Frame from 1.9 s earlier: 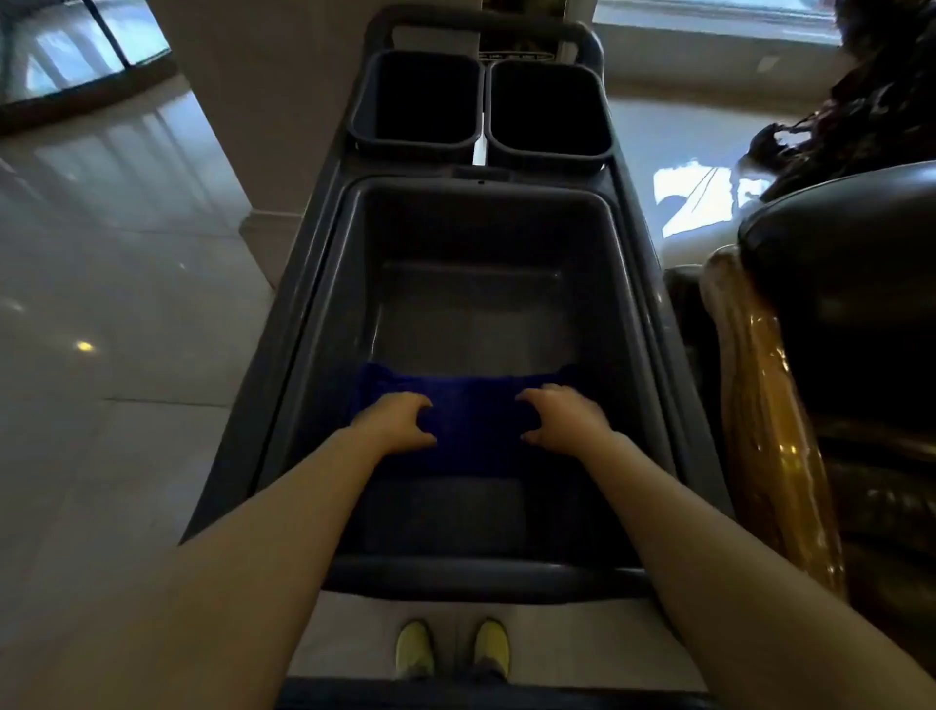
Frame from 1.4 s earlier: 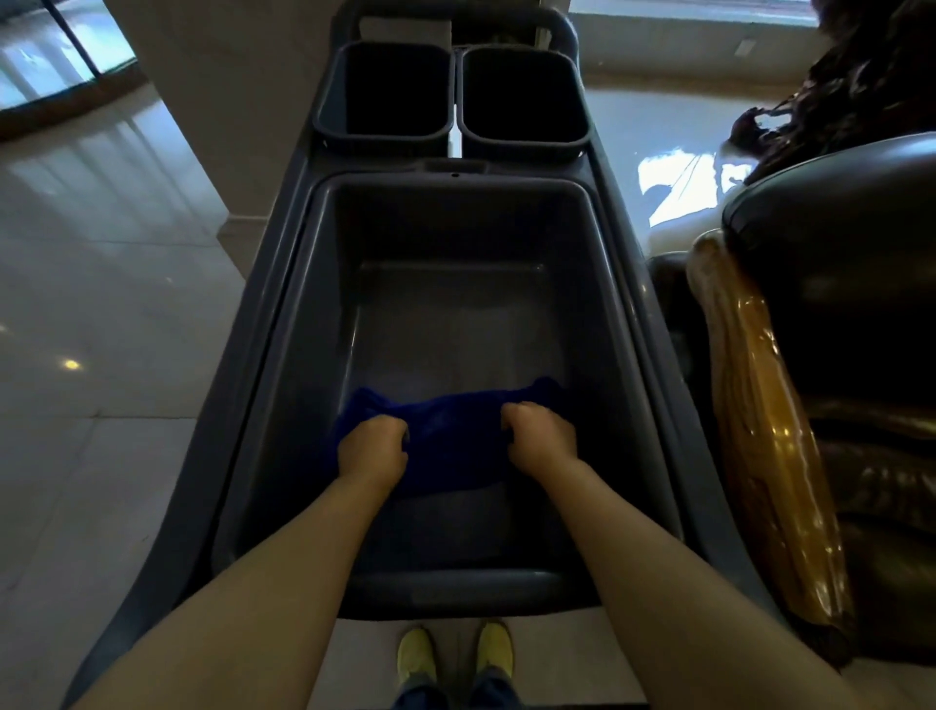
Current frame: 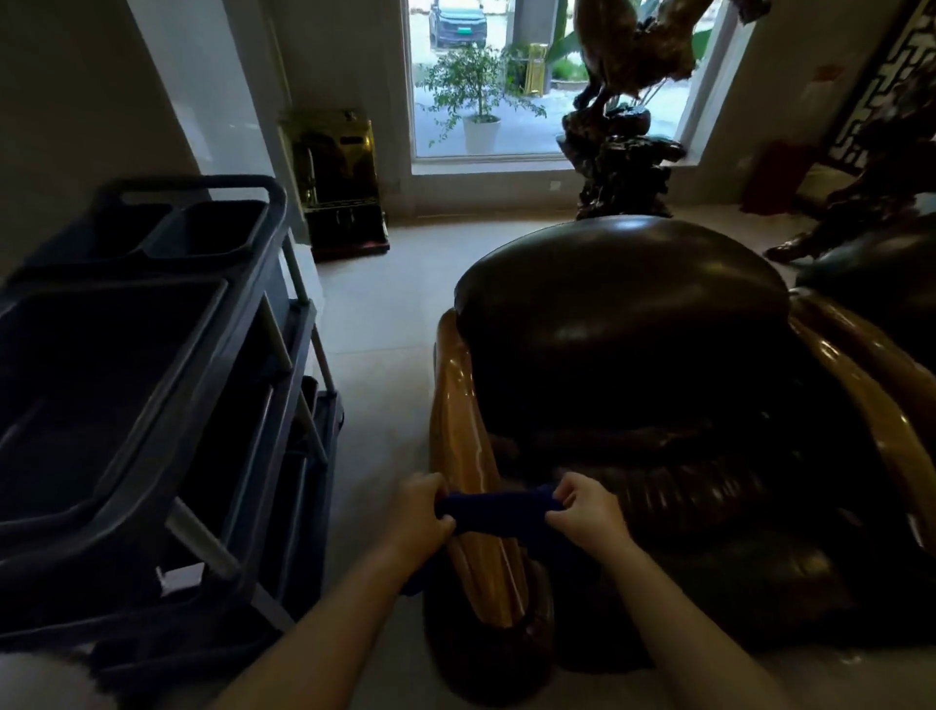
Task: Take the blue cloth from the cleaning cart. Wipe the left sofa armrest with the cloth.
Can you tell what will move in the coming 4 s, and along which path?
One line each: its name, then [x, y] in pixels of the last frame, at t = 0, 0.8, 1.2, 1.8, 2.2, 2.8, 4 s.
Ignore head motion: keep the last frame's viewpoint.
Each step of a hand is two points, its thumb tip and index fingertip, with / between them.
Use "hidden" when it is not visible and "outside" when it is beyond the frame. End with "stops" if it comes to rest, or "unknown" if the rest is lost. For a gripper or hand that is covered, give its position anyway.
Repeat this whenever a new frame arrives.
blue cloth: [500, 520] [504, 579] [503, 581] [499, 582] [500, 578] [488, 526] [457, 401]
left hand: [450, 518]/[449, 512] [482, 596]/[484, 580] [496, 595]/[489, 568] [495, 593]/[478, 564] [495, 592]/[481, 561] [482, 538]/[474, 509] [451, 406]/[449, 383]
right hand: [545, 516]/[552, 505] [527, 590]/[534, 580] [515, 591]/[530, 566] [510, 593]/[517, 566] [510, 591]/[522, 562] [496, 531]/[499, 502] [461, 405]/[463, 389]

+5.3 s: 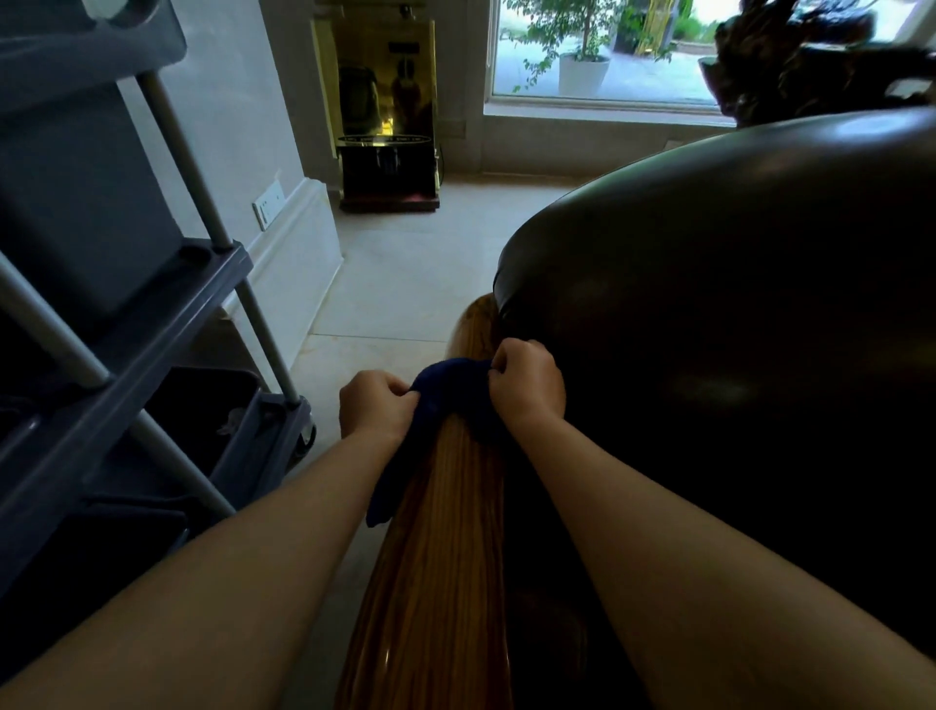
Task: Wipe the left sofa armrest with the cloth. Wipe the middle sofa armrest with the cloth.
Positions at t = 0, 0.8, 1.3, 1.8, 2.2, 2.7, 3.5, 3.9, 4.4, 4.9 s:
blue cloth: [450, 398] hidden hidden hidden hidden hidden hidden outside outside outside

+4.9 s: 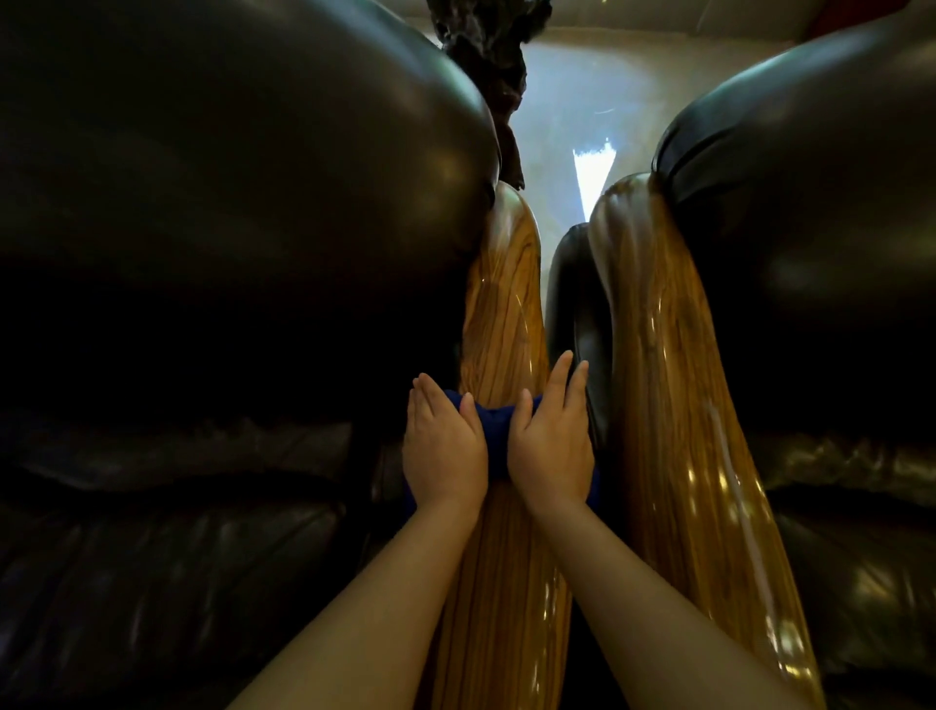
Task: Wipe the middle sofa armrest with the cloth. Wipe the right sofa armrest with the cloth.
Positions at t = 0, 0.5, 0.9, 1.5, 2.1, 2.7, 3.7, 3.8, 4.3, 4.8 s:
blue cloth: [497, 439] [505, 356] [507, 321] [520, 379] [729, 246] hidden outside outside outside outside
left hand: [466, 390]/[423, 365] [484, 317]/[447, 286] [486, 289]/[462, 253] [481, 347]/[484, 353] [576, 30]/[581, 39] unknown
right hand: [524, 383]/[571, 344] [523, 309]/[565, 276] [527, 277]/[564, 257] [557, 361]/[553, 349] outside unknown

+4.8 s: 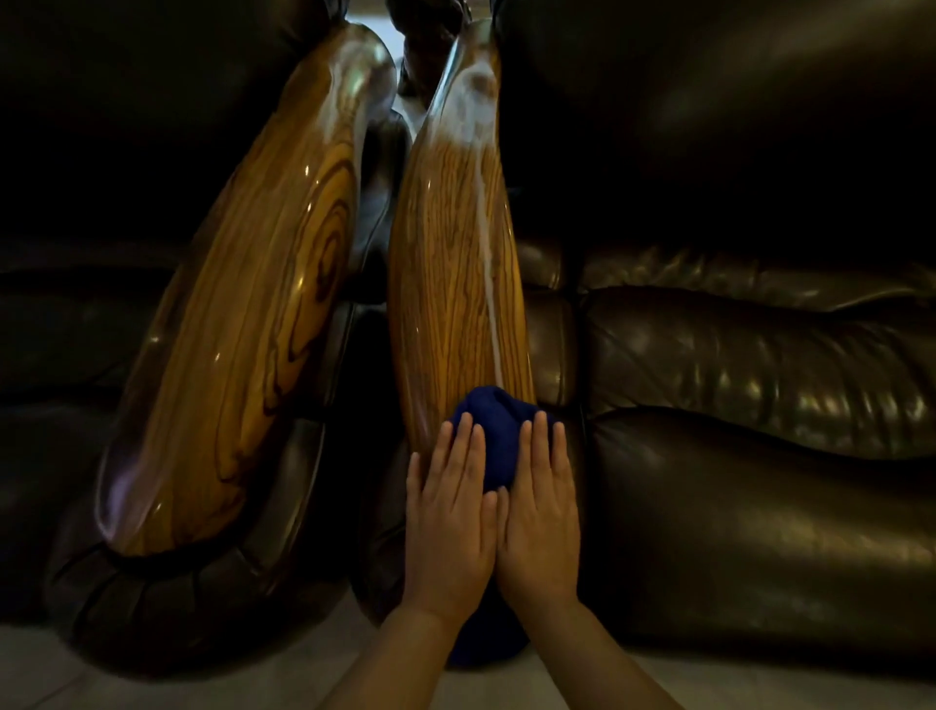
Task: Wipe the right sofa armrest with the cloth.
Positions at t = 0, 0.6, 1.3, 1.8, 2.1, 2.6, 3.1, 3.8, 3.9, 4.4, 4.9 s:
blue cloth: [497, 461] [476, 301] [468, 132] [474, 100] [471, 127] [468, 123] [476, 66] hidden hidden hidden hidden
left hand: [489, 481]/[468, 422] [467, 304]/[452, 254] [463, 158]/[455, 111] [467, 106]/[464, 75] [471, 78]/[466, 54] [457, 89]/[470, 60] [427, 18]/[445, 13] unknown
right hand: [499, 481]/[532, 422] [479, 306]/[502, 259] [473, 130]/[491, 104] [477, 105]/[492, 74] [479, 82]/[500, 57] [487, 103]/[484, 90] [533, 37]/[528, 32] unknown

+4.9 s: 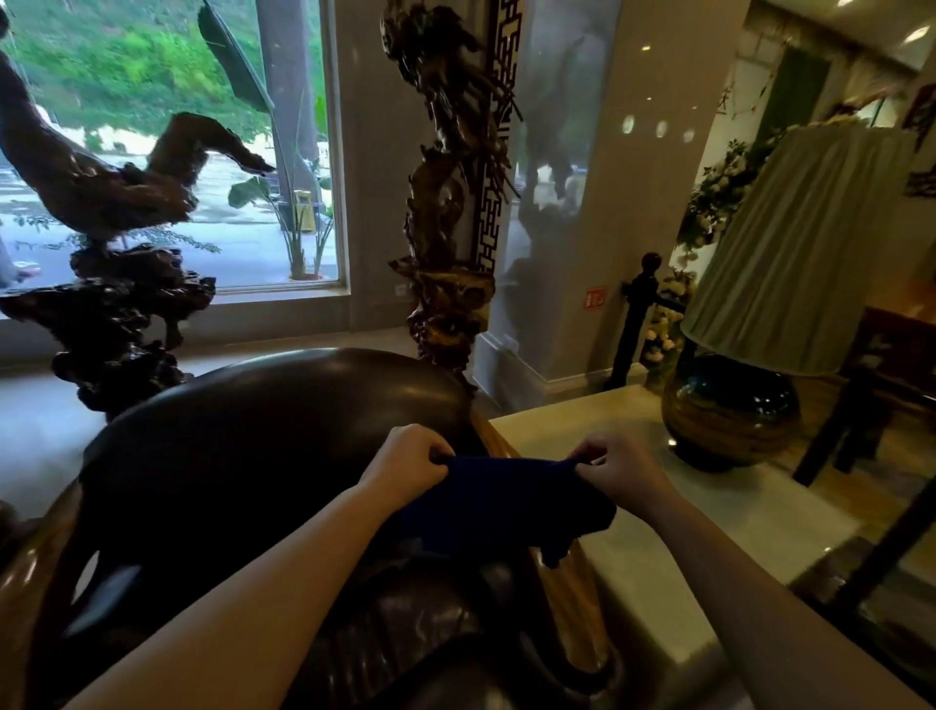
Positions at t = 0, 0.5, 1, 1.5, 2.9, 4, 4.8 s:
blue cloth: [497, 505] [586, 448] [591, 476] [555, 491] [530, 485] [498, 443] [529, 452]
left hand: [443, 463]/[455, 456] [537, 433]/[543, 425] [559, 476]/[566, 466] [528, 500]/[533, 490] [521, 480]/[503, 466] [491, 435]/[486, 429] [515, 436]/[515, 437]
right hand: [572, 467]/[565, 467] [623, 419]/[621, 414] [614, 446]/[607, 445] [576, 473]/[570, 472] [533, 481]/[536, 465] [504, 435]/[498, 434] [529, 437]/[527, 436]

